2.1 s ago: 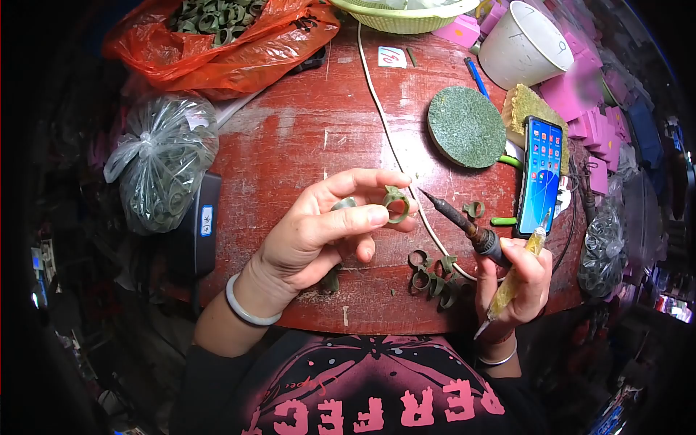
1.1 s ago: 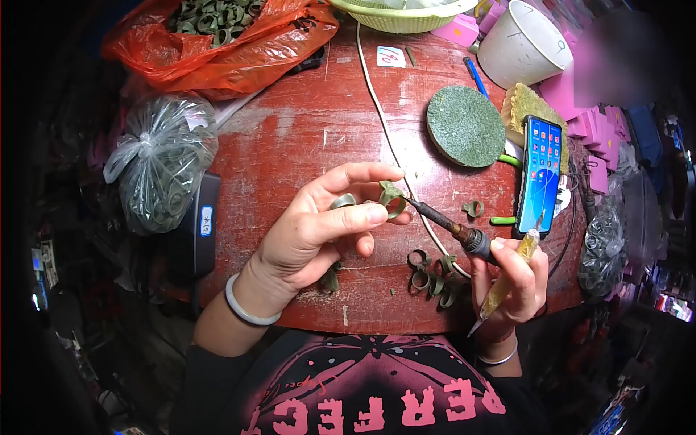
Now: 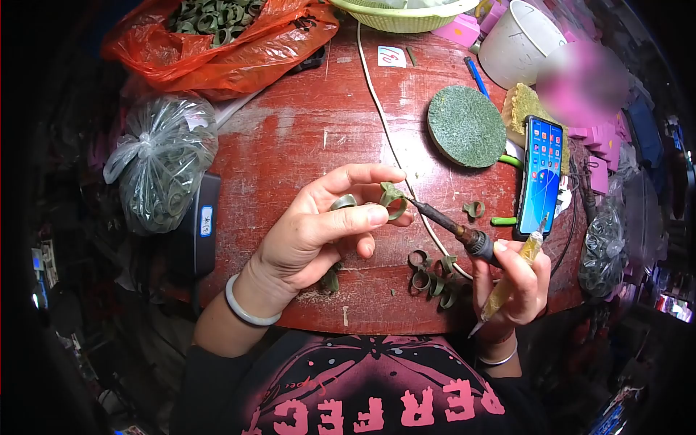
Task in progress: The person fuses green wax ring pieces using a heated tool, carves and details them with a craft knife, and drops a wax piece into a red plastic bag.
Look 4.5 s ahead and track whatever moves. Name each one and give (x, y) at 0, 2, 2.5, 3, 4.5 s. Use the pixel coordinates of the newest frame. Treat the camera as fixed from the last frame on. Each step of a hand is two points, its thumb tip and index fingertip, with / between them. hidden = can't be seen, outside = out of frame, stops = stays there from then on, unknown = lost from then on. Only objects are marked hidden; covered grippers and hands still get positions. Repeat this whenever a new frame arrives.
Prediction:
black soldering iron: (464, 234) hidden (470, 233) (471, 231) (587, 228)
yellow-handled craft knife: (509, 282) hidden (512, 278) (512, 277) (524, 251)
left hand: (381, 214)/(397, 173) (381, 214)/(402, 179) (379, 214)/(402, 180) (377, 211)/(402, 181) (374, 222)/(400, 191)

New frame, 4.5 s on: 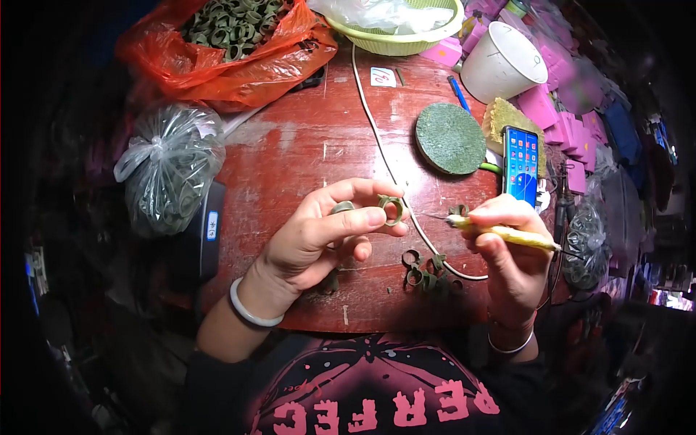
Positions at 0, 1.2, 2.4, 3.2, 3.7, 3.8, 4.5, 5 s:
yellow-handled craft knife: (502, 233) (477, 222) (483, 242) (475, 237) (474, 233) (472, 236) (474, 233) (461, 236)
left hand: (376, 216)/(396, 192) (385, 223)/(400, 204) (379, 219)/(393, 184) (385, 229)/(392, 195) (385, 232)/(392, 198) (386, 231)/(393, 198) (384, 230)/(395, 201) (380, 231)/(395, 205)
right hand: (485, 235)/(480, 209) (448, 231)/(441, 217) (451, 251)/(455, 223) (451, 244)/(446, 221) (449, 241)/(446, 218) (447, 242)/(444, 220) (454, 239)/(449, 215) (439, 247)/(436, 221)

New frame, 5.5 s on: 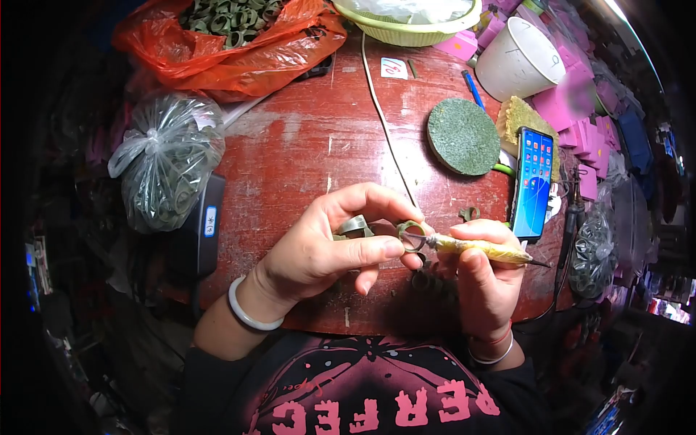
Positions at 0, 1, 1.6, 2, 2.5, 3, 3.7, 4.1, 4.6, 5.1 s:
yellow-handled craft knife: (480, 249) (497, 249) (489, 251) (489, 251) (489, 251) (483, 248) (494, 244) (493, 242) (489, 243) (490, 248)
green wax ring: (410, 236) (408, 233) (399, 215) (398, 214) (398, 215) (400, 220) stops
bunch of green wax rings: (355, 227) (355, 227) (357, 224) (358, 223) (358, 233) (360, 238) (367, 241) stops
left hand: (394, 246)/(409, 215) (390, 240)/(410, 213) (375, 209)/(402, 197) (377, 210)/(403, 193) (376, 205)/(408, 188) (379, 204)/(412, 198) stops
right hand: (459, 258)/(450, 232) (478, 257)/(475, 229) (465, 261)/(465, 233) (463, 261)/(462, 234) (466, 262)/(465, 234) (458, 258)/(456, 233) (470, 251)/(463, 233) (473, 247)/(463, 231) (474, 245)/(467, 224) (470, 255)/(466, 229)

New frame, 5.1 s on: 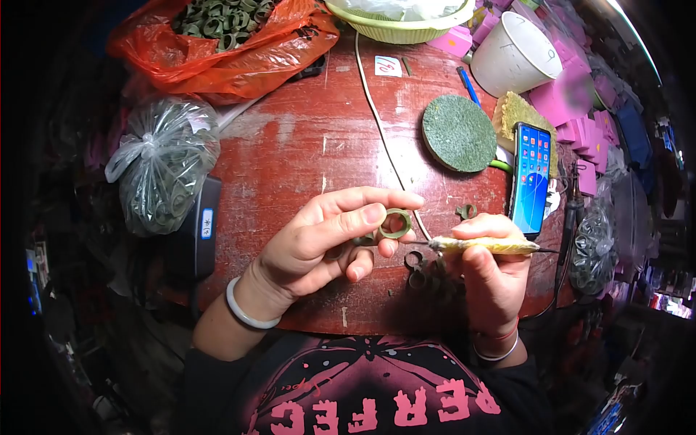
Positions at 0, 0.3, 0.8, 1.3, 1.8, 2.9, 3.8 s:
yellow-handled craft knife: (485, 246) (489, 245) (486, 242) (482, 240) (491, 239) (483, 265) (468, 253)
green wax ring: (395, 223) (397, 217) (394, 218) (391, 222) (392, 215) (386, 221) (361, 195)
bunch of green wax rings: (362, 239) (351, 215) (352, 217) (354, 220) (347, 216) (347, 227) (373, 240)
left hand: (372, 208)/(406, 201) (381, 213)/(402, 193) (385, 235)/(399, 197) (386, 245)/(394, 206) (391, 240)/(396, 202) (387, 240)/(385, 210) (406, 268)/(418, 224)
right hand: (465, 253)/(460, 227) (464, 248)/(461, 225) (465, 246)/(461, 224) (465, 245)/(460, 222) (476, 240)/(469, 221) (433, 263)/(449, 236) (431, 252)/(438, 235)

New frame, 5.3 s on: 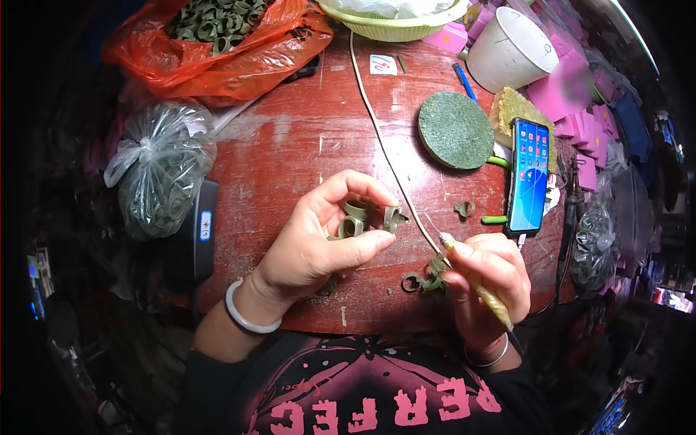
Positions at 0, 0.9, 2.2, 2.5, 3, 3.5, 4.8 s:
yellow-handled craft knife: (480, 285) (465, 270) (497, 246) (492, 274) (480, 269) (479, 264) (449, 283)
green wax ring: (394, 219) (397, 241) (401, 246) (397, 235) (398, 246) (394, 244) (406, 240)
bunch of green wax rings: (352, 220) (354, 236) (358, 229) (355, 223) (353, 231) (353, 228) (366, 235)
left hand: (382, 241)/(385, 201) (389, 261)/(405, 230) (390, 246)/(397, 229) (385, 236)/(396, 221) (387, 241)/(398, 231) (385, 240)/(397, 232) (400, 260)/(408, 227)
right hand: (430, 275)/(459, 249) (424, 278)/(433, 247) (476, 250)/(464, 217) (472, 279)/(462, 233) (434, 274)/(436, 250) (431, 267)/(434, 244) (417, 266)/(415, 239)

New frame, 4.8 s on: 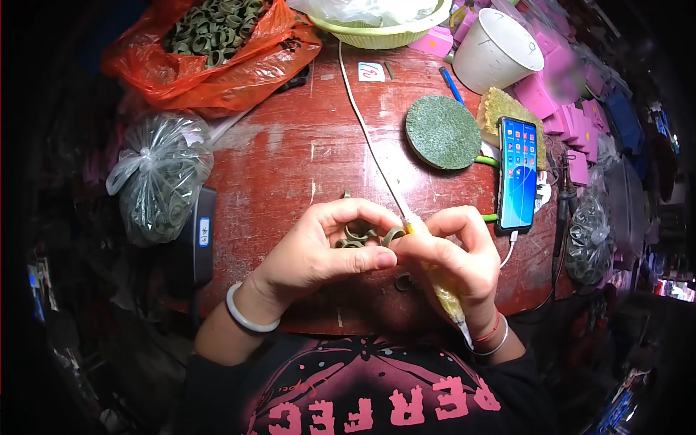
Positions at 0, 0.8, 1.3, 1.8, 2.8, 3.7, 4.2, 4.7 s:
yellow-handled craft knife: (437, 278) (461, 276) (461, 267) (462, 263) (465, 253) (457, 258) (462, 264) (468, 255)
left hand: (388, 257)/(396, 226) (386, 262)/(380, 221) (383, 268)/(381, 228) (381, 271)/(383, 234) (382, 271)/(373, 230) (380, 270)/(380, 232) (380, 271)/(382, 236) (385, 268)/(378, 228)
right hand: (407, 263)/(401, 236) (414, 270)/(414, 250) (414, 268)/(415, 247) (420, 266)/(416, 247) (427, 261)/(416, 243) (424, 264)/(413, 247) (423, 268)/(416, 249) (428, 262)/(420, 244)

